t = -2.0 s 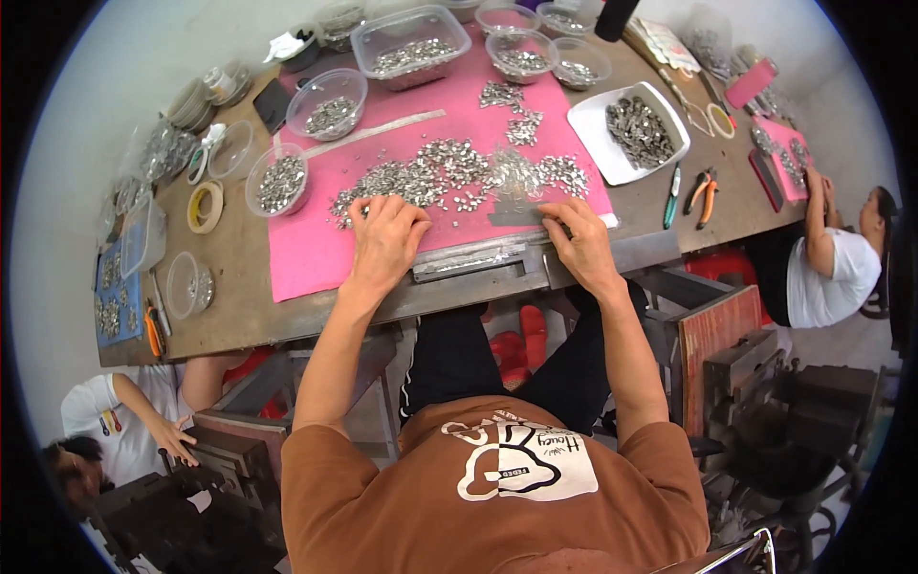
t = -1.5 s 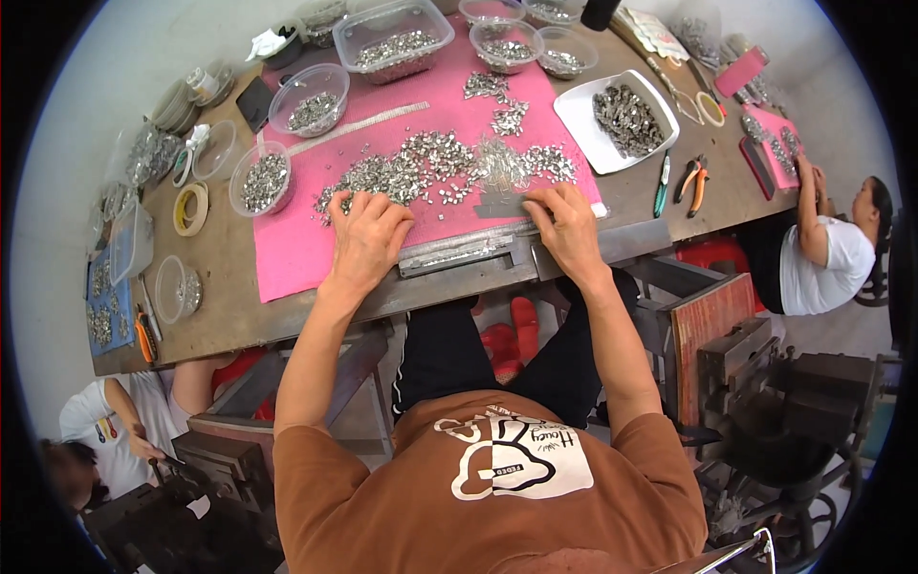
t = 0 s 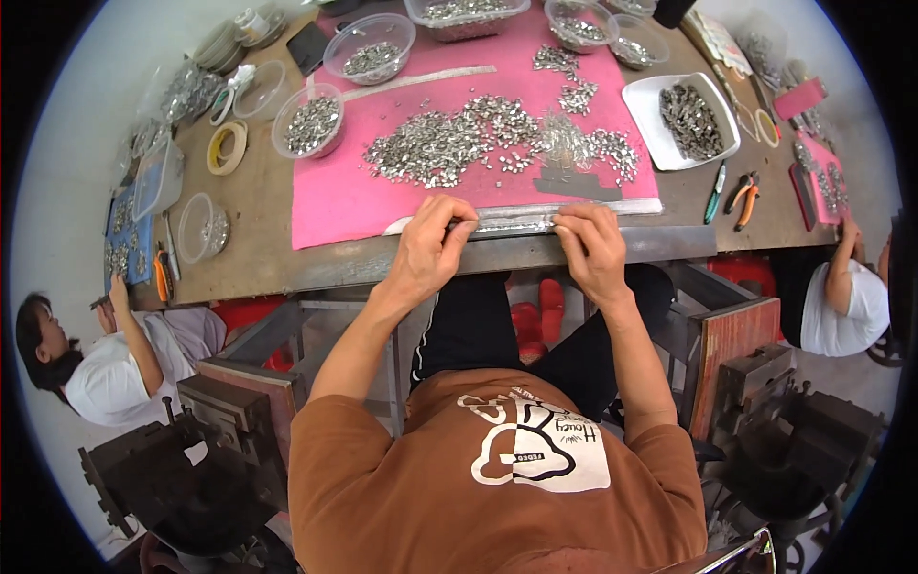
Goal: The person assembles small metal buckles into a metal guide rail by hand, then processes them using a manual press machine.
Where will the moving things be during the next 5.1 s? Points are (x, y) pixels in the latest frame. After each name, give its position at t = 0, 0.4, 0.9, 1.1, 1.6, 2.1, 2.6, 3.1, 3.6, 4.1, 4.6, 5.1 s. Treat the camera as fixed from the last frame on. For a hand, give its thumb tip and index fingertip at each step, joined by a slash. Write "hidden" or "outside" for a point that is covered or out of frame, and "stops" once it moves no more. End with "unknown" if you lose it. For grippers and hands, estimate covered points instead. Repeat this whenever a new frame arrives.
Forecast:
left hand: (466, 224)/(465, 216) (469, 228)/(469, 221) (474, 244)/(475, 231) (475, 243)/(476, 224) (456, 191)/(454, 178) (421, 106)/(416, 106) (493, 195)/(490, 192) (491, 199)/(491, 195) (491, 201)/(490, 195) (473, 207)/(473, 204) (477, 226)/(477, 219) (485, 231)/(487, 217)
right hand: (563, 224)/(562, 218) (569, 219)/(565, 213) (568, 195)/(565, 188) (535, 121)/(532, 114) (510, 99)/(511, 100) (549, 190)/(552, 186) (541, 225)/(545, 219) (555, 192)/(556, 186) (555, 208)/(559, 206) (555, 220)/(560, 218) (556, 227)/(554, 214) (582, 192)/(575, 182)

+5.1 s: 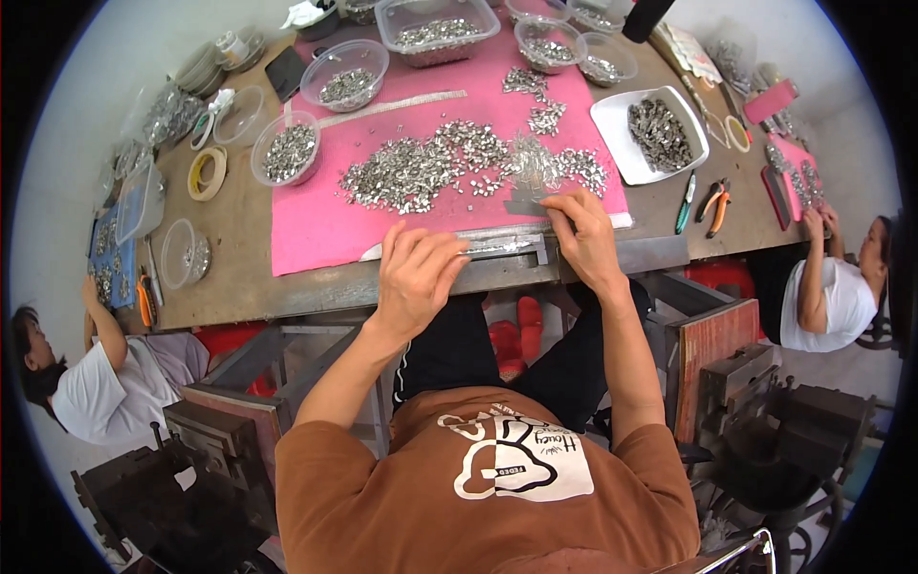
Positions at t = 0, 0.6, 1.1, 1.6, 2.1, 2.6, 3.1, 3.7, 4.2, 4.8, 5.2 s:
left hand: (460, 254)/(461, 240) (530, 202)/(529, 194) (511, 196)/(508, 189) (522, 200)/(522, 191) (512, 216)/(521, 200) (523, 208)/(527, 204) (508, 216)/(508, 212) (497, 244)/(497, 237) (504, 250)/(505, 242) (472, 254)/(476, 236) (425, 199)/(419, 191)
right hand: (553, 210)/(546, 201) (566, 202)/(561, 193) (547, 200)/(541, 192) (547, 190)/(547, 181) (563, 223)/(557, 208) (569, 213)/(566, 204) (558, 208)/(559, 202) (525, 243)/(529, 239) stops

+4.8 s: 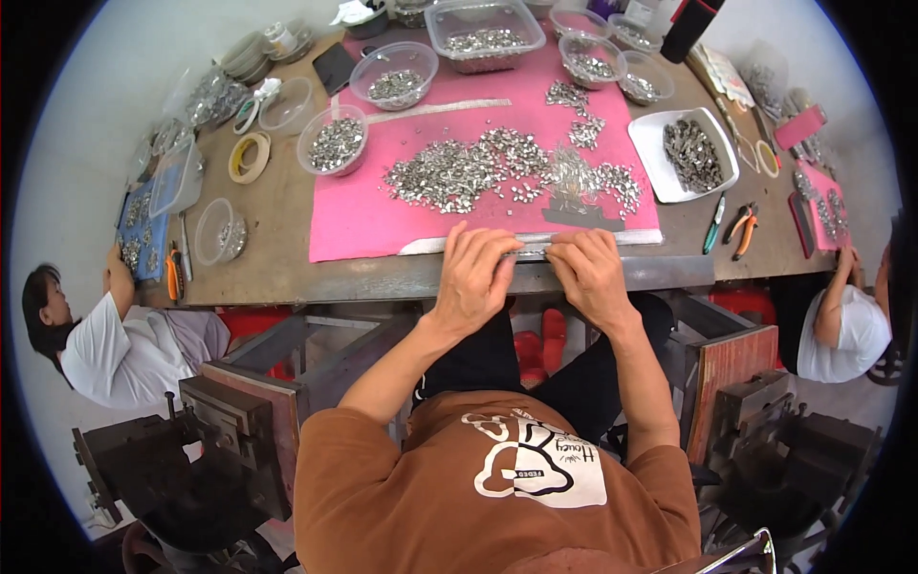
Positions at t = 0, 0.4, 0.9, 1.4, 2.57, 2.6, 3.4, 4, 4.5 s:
left hand: (508, 258)/(514, 240) (466, 201)/(461, 192) (463, 197)/(460, 193) (462, 224)/(460, 219) (495, 253)/(495, 246) (496, 253)/(495, 246) (498, 259)/(498, 249) (466, 202)/(467, 197) (487, 239)/(488, 233)
right hand: (554, 257)/(556, 252) (556, 256)/(558, 250) (547, 232)/(542, 224) (488, 196)/(486, 193) (507, 214)/(510, 210) (508, 214)/(510, 210) (511, 218)/(513, 215) (524, 224)/(525, 219) (521, 252)/(523, 245)

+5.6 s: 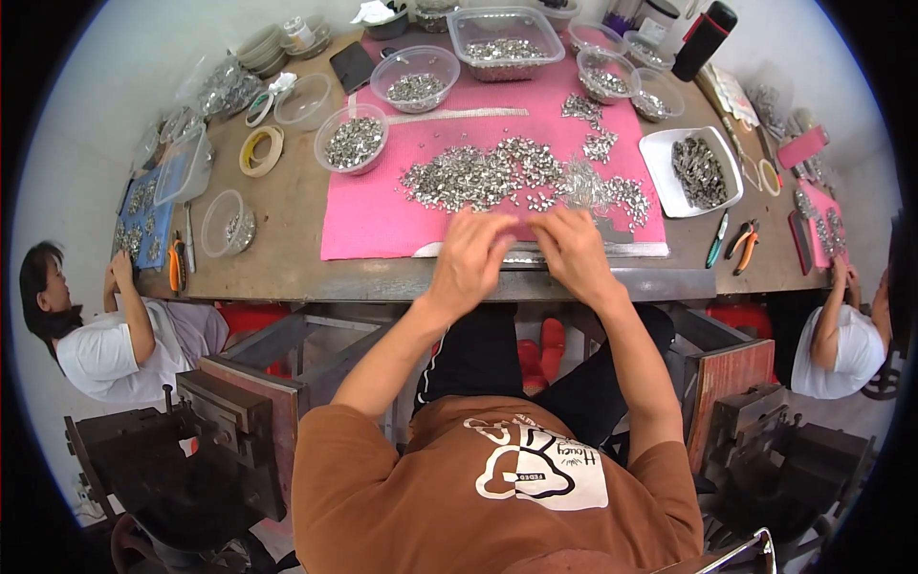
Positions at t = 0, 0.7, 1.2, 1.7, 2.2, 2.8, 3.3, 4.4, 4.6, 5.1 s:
left hand: (507, 241)/(511, 219) (493, 196)/(496, 188) (519, 219)/(521, 214) (515, 217)/(515, 211) (504, 226)/(504, 220) (506, 231)/(504, 229) (502, 233)/(502, 230) (527, 269)/(528, 259) (503, 239)/(508, 222) (457, 162)/(464, 152)
right hand: (533, 236)/(529, 225) (520, 207)/(526, 204) (555, 220)/(552, 214) (556, 230)/(556, 224) (546, 260)/(545, 252) (547, 268)/(543, 258) (564, 257)/(560, 246) (546, 216)/(542, 209) (504, 178)/(501, 171) (500, 175)/(504, 175)

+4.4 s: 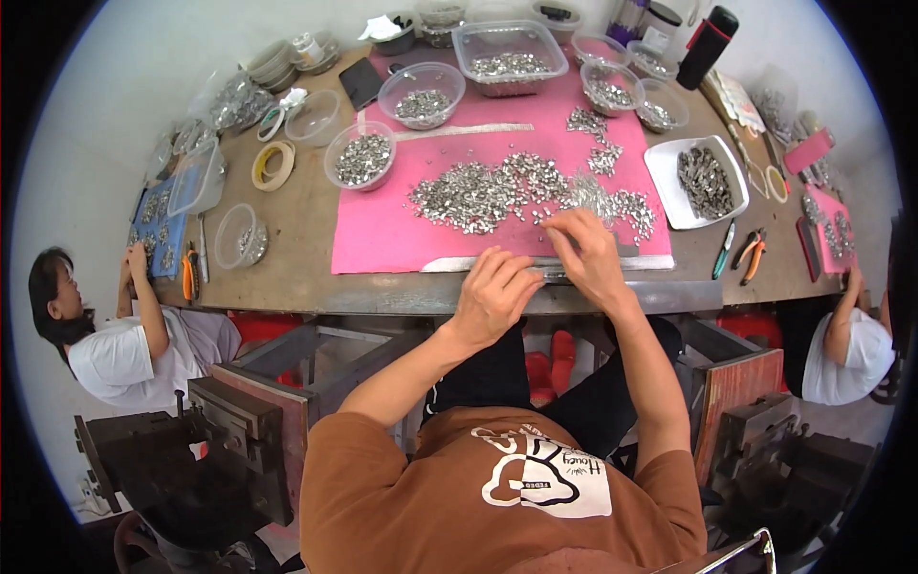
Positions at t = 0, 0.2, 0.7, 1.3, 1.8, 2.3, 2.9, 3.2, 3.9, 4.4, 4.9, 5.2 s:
metal guide rail: (545, 273) (545, 273) (545, 273) (545, 273) (545, 273) (545, 273) (545, 273) (554, 276) (570, 283) (561, 277) (761, 391) (776, 451)
left hand: (534, 282)/(535, 272) (511, 252)/(516, 236) (466, 176)/(473, 166) (517, 233)/(521, 226) (510, 237)/(506, 232) (512, 225)/(511, 221) (521, 242)/(521, 239) (538, 269)/(537, 265) (541, 270)/(539, 263) (504, 285)/(500, 249) (676, 327)/(689, 313) (754, 399)/(769, 392)
right hand: (553, 230)/(549, 223) (512, 192)/(509, 185) (508, 189)/(512, 189) (562, 243)/(563, 237) (566, 254)/(569, 250) (559, 271)/(561, 267) (585, 287)/(582, 271) (593, 283)/(593, 270) (596, 276)/(593, 268) (582, 298)/(584, 256) (697, 403)/(724, 385) (718, 462)/(732, 473)

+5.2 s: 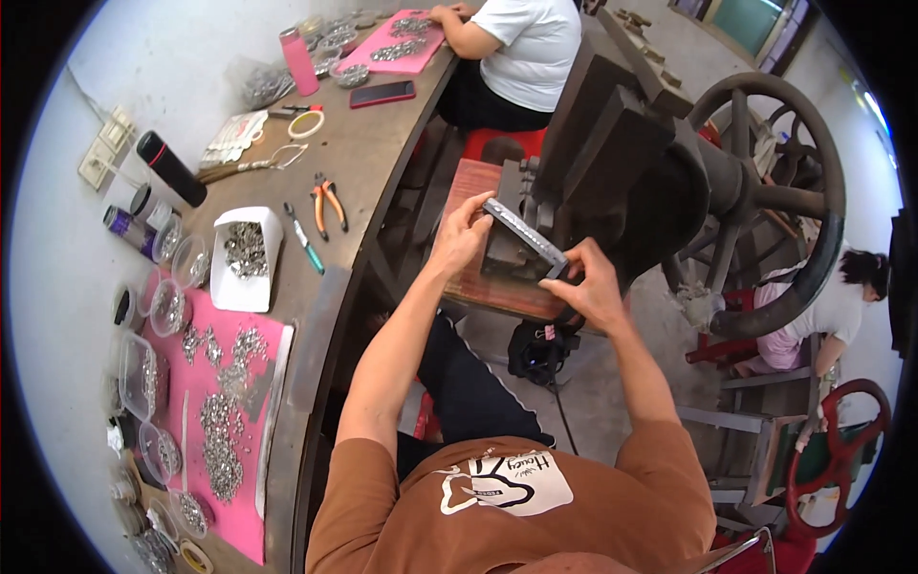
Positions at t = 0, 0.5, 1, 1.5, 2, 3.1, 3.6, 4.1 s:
metal guide rail: (524, 235) (532, 230) (534, 231) (535, 227) (536, 223) (554, 242) (344, 346) (276, 431)
left hand: (489, 221)/(492, 195) (523, 227)/(519, 199) (546, 273)/(524, 208) unknown
right hand: (539, 288)/(564, 268) (721, 305)/(761, 300) (807, 242)/(810, 242) (789, 285)/(804, 281) (803, 261)/(829, 250) (825, 196)/(839, 170) (390, 322)/(364, 304) (303, 407)/(274, 398)

